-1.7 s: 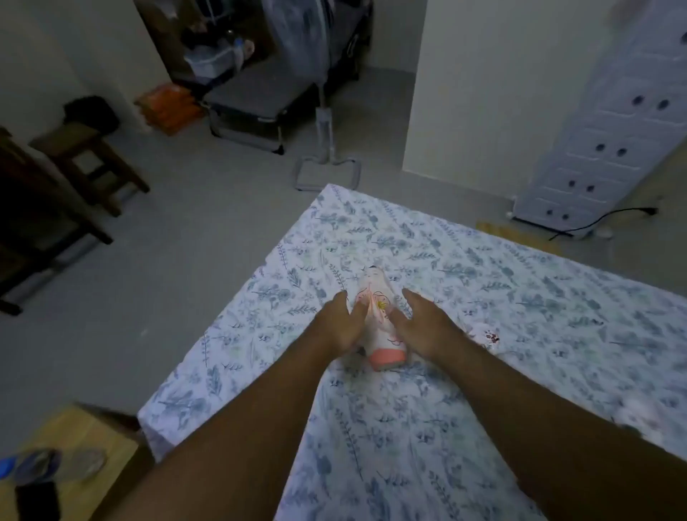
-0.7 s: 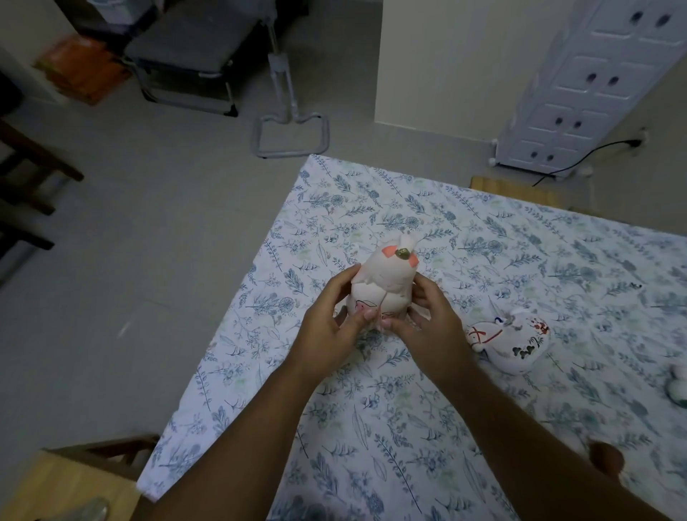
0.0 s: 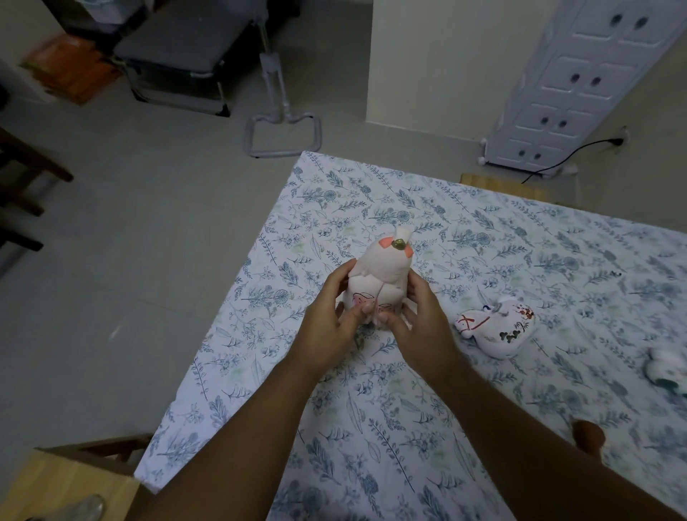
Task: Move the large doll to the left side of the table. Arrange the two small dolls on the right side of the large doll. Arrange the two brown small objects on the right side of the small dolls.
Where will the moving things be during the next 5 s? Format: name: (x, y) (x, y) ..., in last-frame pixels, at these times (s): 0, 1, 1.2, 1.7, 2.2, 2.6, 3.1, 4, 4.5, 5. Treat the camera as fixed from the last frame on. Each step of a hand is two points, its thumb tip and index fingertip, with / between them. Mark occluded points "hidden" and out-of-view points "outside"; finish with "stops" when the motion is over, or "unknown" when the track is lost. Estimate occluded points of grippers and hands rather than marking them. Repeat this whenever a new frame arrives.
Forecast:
white horse figurine with red and blue markings: (500, 328) (500, 328) (514, 328) (508, 330) (489, 327) (496, 327) (480, 325) stops
small white figurine: (668, 372) (667, 368) (667, 367) (596, 354) (542, 347) stops
small brown wooden figurine: (588, 439) (588, 439) (588, 439) (588, 439) (588, 439) (588, 439) (588, 439) (631, 422) (628, 370) (624, 372)
small brown wooden figurine: hidden outside outside outside outside outside outside (658, 441) (648, 377) (644, 383)
left hand: (373, 300)/(358, 262) (522, 315)/(499, 306) (542, 328)/(499, 305) (501, 342)/(510, 309) (484, 335)/(491, 307) (490, 334)/(495, 300) (620, 440)/(607, 398) (658, 445)/(644, 409) (636, 387)/(639, 369) (639, 389)/(642, 374)
right hand: (380, 316)/(392, 269) (676, 360)/(682, 343) (668, 363)/(675, 354) (575, 367)/(585, 331) (535, 362)/(538, 340) (534, 360)/(540, 334) (665, 447)/(673, 432) (673, 460)/(682, 426) (649, 393)/(674, 367) (648, 397)/(655, 378)

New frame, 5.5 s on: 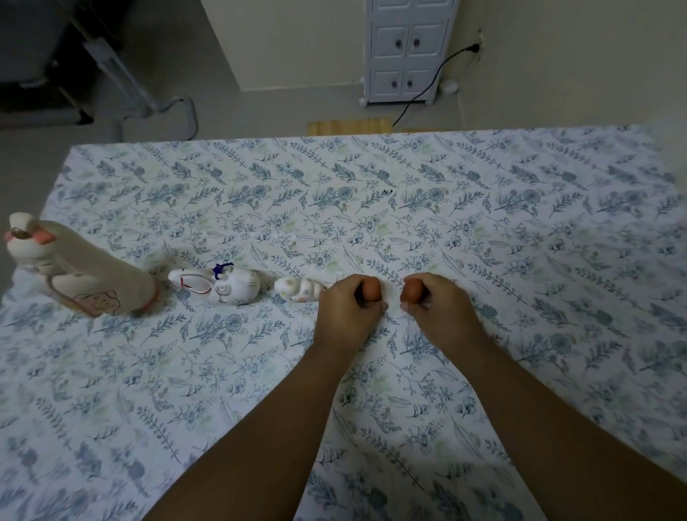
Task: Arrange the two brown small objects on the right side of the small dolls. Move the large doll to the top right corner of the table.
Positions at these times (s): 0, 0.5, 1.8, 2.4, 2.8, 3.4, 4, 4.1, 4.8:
large cream ceramic doll: (81, 271) (81, 271) (53, 257) (325, 175) (616, 172) outside outside outside (685, 172)
left hand: (387, 306)/(378, 288) (340, 325)/(324, 288) outside (254, 155)/(271, 120) (609, 138)/(616, 122) outside outside outside (442, 219)/(432, 185)
right hand: (404, 307)/(405, 288) (385, 311)/(398, 274) (29, 303)/(43, 248) (293, 235)/(346, 163) (601, 205)/(682, 155) outside (679, 182)/outside outside (458, 237)/(481, 204)

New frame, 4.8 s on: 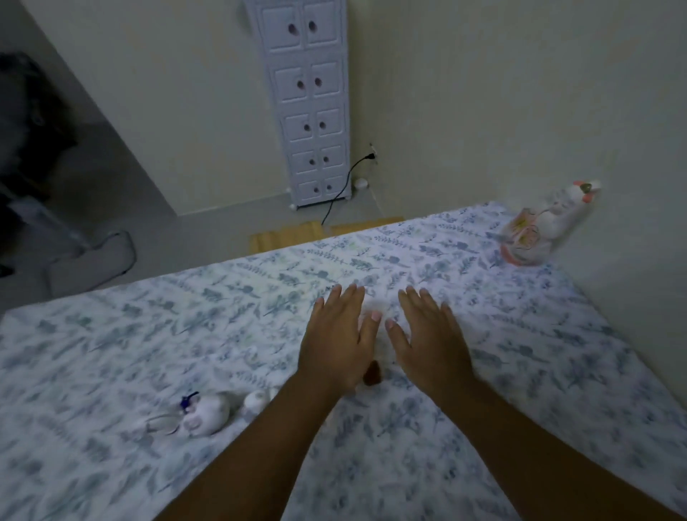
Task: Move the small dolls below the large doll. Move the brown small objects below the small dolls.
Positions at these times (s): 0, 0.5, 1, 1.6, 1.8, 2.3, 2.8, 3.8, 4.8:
white horse figurine with red and blue markings: (198, 415) (198, 415) (181, 415) (390, 328) (480, 313) (558, 290) (551, 290) stops
small white figurine: (259, 402) (259, 402) (241, 414) (450, 344) (532, 339) (572, 325) (571, 330) (565, 337) (565, 337)
small brown wooden figurine: (334, 382) (334, 382) (334, 382) (334, 382) (334, 382) (334, 382) (334, 382) (334, 382) (382, 384)
small brown wooden figurine: (371, 373) (371, 373) (371, 373) (371, 373) (371, 373) (371, 373) (371, 373) (371, 373) (426, 380)
left hand: (373, 310)/(359, 283) (185, 420)/(162, 374) (171, 428)/(170, 408) (387, 337)/(379, 318) (477, 320)/(470, 304) (558, 293)/(552, 280) (549, 305)/(542, 281) (514, 317)/(496, 293) (390, 397)/(389, 384)
right hand: (391, 319)/(401, 288) (230, 417)/(248, 371) (231, 428)/(229, 406) (442, 354)/(449, 329) (521, 345)/(531, 323) (565, 326)/(574, 312) (559, 330)/(575, 316) (552, 337)/(568, 314) (410, 390)/(418, 364)

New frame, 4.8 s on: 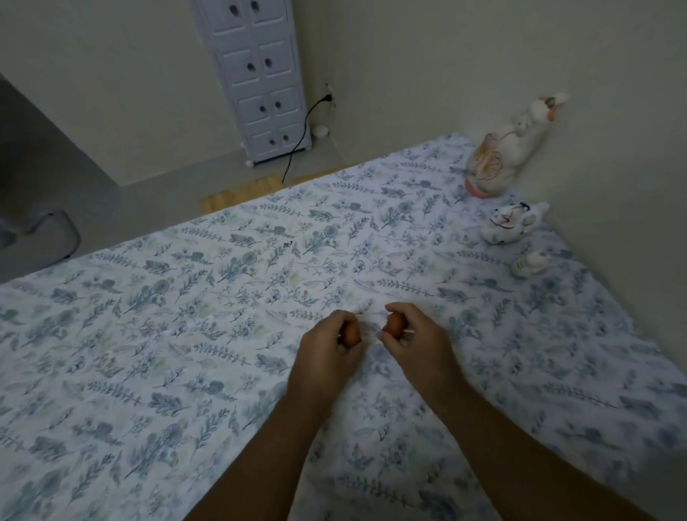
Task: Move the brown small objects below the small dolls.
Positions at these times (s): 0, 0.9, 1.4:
small brown wooden figurine: (350, 334) (577, 297) (576, 304)
small brown wooden figurine: (395, 324) (609, 326) (613, 337)
left hand: (359, 345)/(357, 334) (586, 314)/(586, 295) (582, 319)/(589, 301)
right hand: (379, 336)/(385, 310) (590, 327)/(607, 310) (596, 340)/(607, 331)

